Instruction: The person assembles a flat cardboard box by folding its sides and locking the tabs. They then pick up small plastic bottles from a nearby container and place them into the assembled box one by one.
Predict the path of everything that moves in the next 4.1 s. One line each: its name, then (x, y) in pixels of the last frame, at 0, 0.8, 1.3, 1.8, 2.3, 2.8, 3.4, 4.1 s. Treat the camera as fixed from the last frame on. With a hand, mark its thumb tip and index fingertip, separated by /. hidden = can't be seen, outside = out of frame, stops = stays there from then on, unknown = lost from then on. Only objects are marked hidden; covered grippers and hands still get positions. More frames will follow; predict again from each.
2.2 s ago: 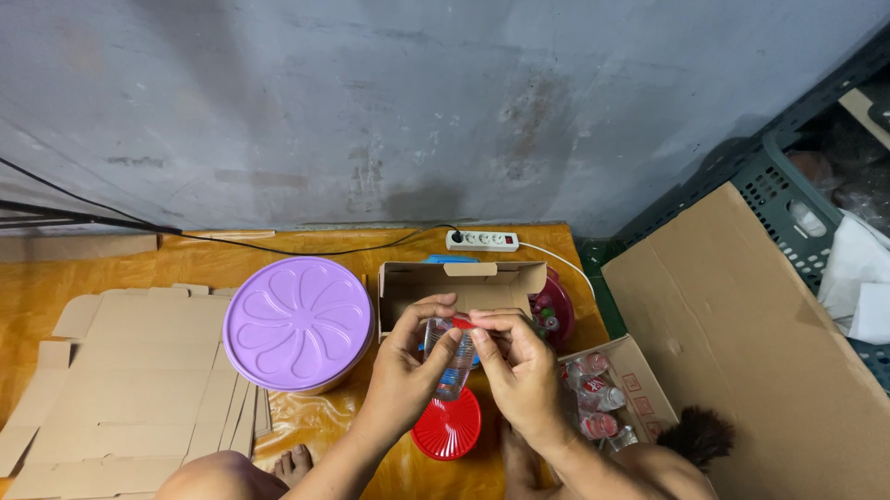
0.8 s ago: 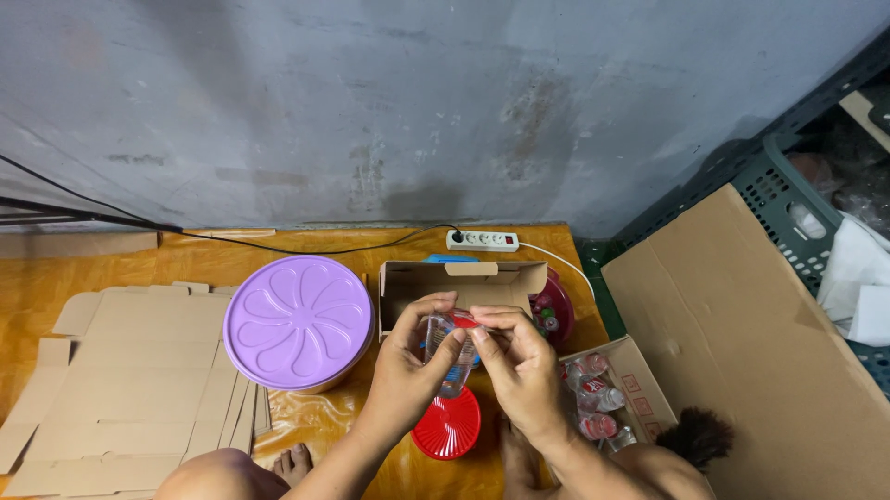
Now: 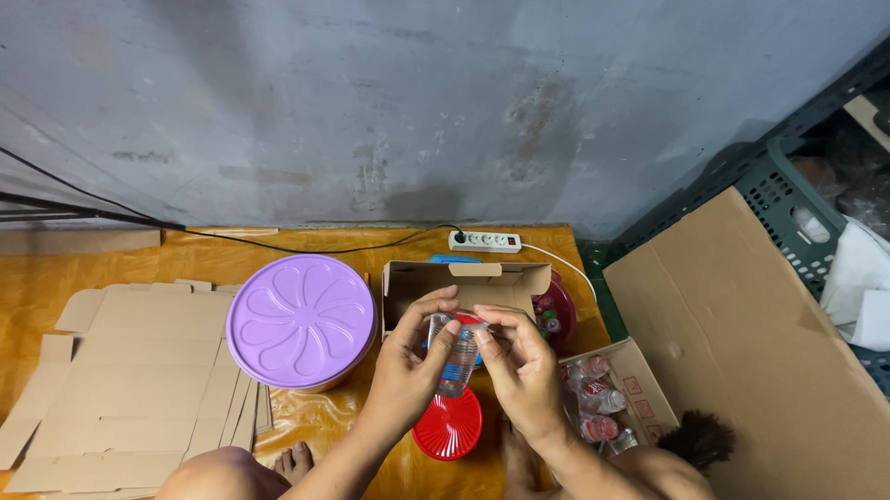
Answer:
clear plastic water cup with red lid: (455, 353) (458, 348) (463, 336) (507, 316) (494, 295) (480, 303) stops
left hand: (455, 328)/(458, 311) (451, 321)/(460, 303) (462, 323)/(453, 297) (427, 304)/(413, 298) (351, 369)/(362, 370) (298, 440)/(298, 442) (296, 440)/(297, 443) (389, 285)/(357, 284)
right hand: (481, 335)/(478, 316) (472, 345)/(489, 301) (449, 371)/(488, 300) (496, 340)/(518, 294) (496, 312)/(502, 285) (497, 317)/(479, 279) (474, 305)/(478, 273) (471, 310)/(478, 278)

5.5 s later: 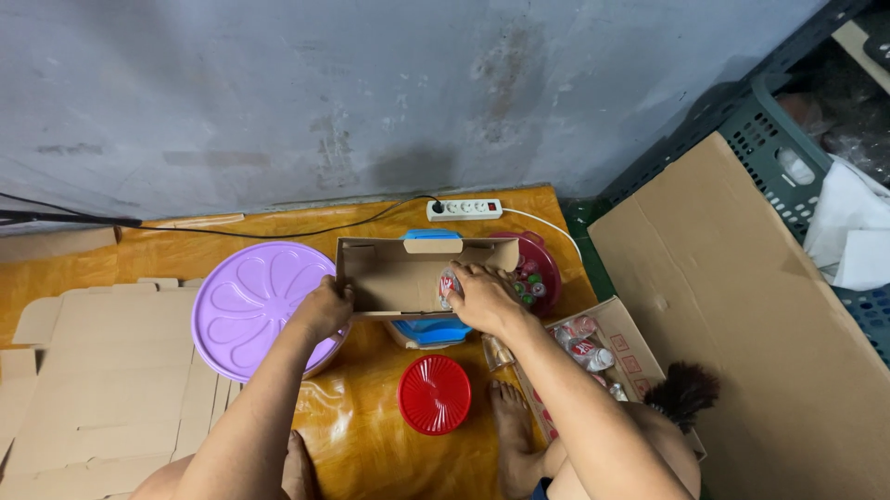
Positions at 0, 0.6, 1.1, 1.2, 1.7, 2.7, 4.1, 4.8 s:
handful of small colorful jelly cups: hidden hidden hidden hidden hidden hidden (520, 256) (524, 292)
left hand: (349, 291)/(343, 295) (349, 292)/(329, 282) (268, 280)/(257, 267) (260, 281)/(251, 270) (255, 290)/(246, 266) (277, 289)/(268, 269) (312, 274)/(299, 232) (352, 267)/(355, 240)
right hand: (448, 291)/(450, 264) (451, 295)/(458, 267) (573, 245)/(563, 251) (568, 244)/(560, 248) (528, 293)/(528, 295) (494, 295)/(504, 265) (510, 258)/(516, 250) (519, 288)/(515, 262)

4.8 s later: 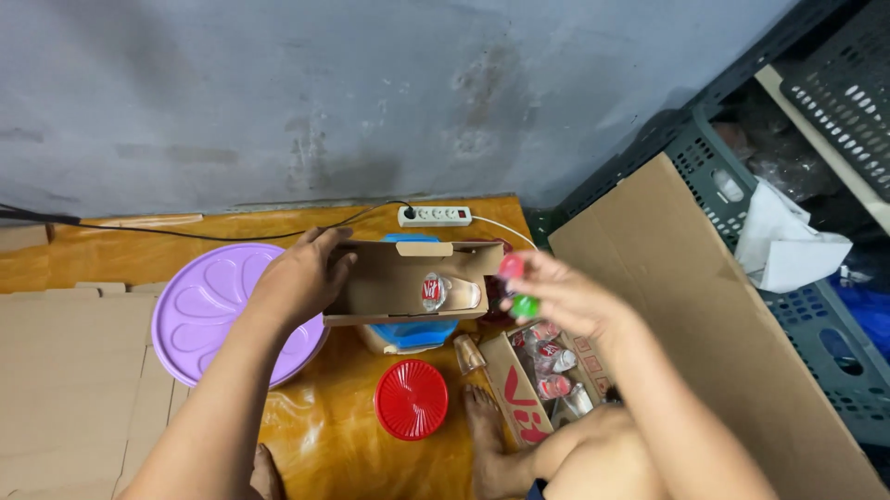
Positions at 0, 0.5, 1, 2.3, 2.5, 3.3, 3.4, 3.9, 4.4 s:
handful of small colorful jelly cups: (517, 286) (468, 289) (439, 271) (421, 269) (426, 270) (455, 273) stops
left hand: (349, 262)/(350, 236) (349, 254)/(352, 241) (339, 254)/(351, 245) (337, 262)/(335, 247) (337, 265)/(337, 247) (339, 240)/(327, 243) (337, 226)/(325, 240) (338, 227)/(330, 244) (343, 235)/(332, 252)
right hand: (512, 283)/(506, 259) (470, 267)/(473, 274) (487, 266)/(484, 280) (402, 286)/(401, 281) (405, 285)/(416, 286) (510, 263)/(507, 266) (519, 252)/(522, 248) (506, 242)/(503, 248) (501, 252)/(489, 254)

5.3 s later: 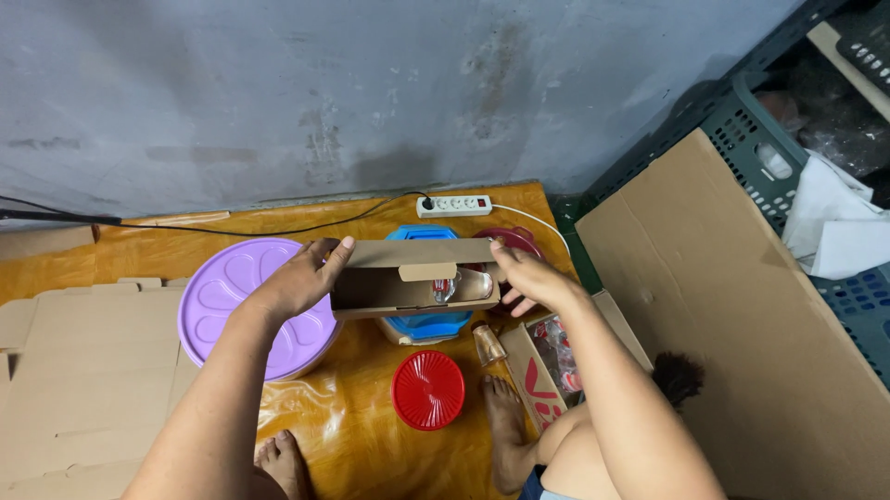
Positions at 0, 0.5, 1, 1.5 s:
left hand: (349, 233)/(336, 246) (344, 234)/(332, 250) (360, 264)/(365, 302) (405, 391)/(405, 414)
right hand: (492, 239)/(503, 253) (490, 236)/(499, 251) (465, 296)/(456, 263) (386, 391)/(403, 395)

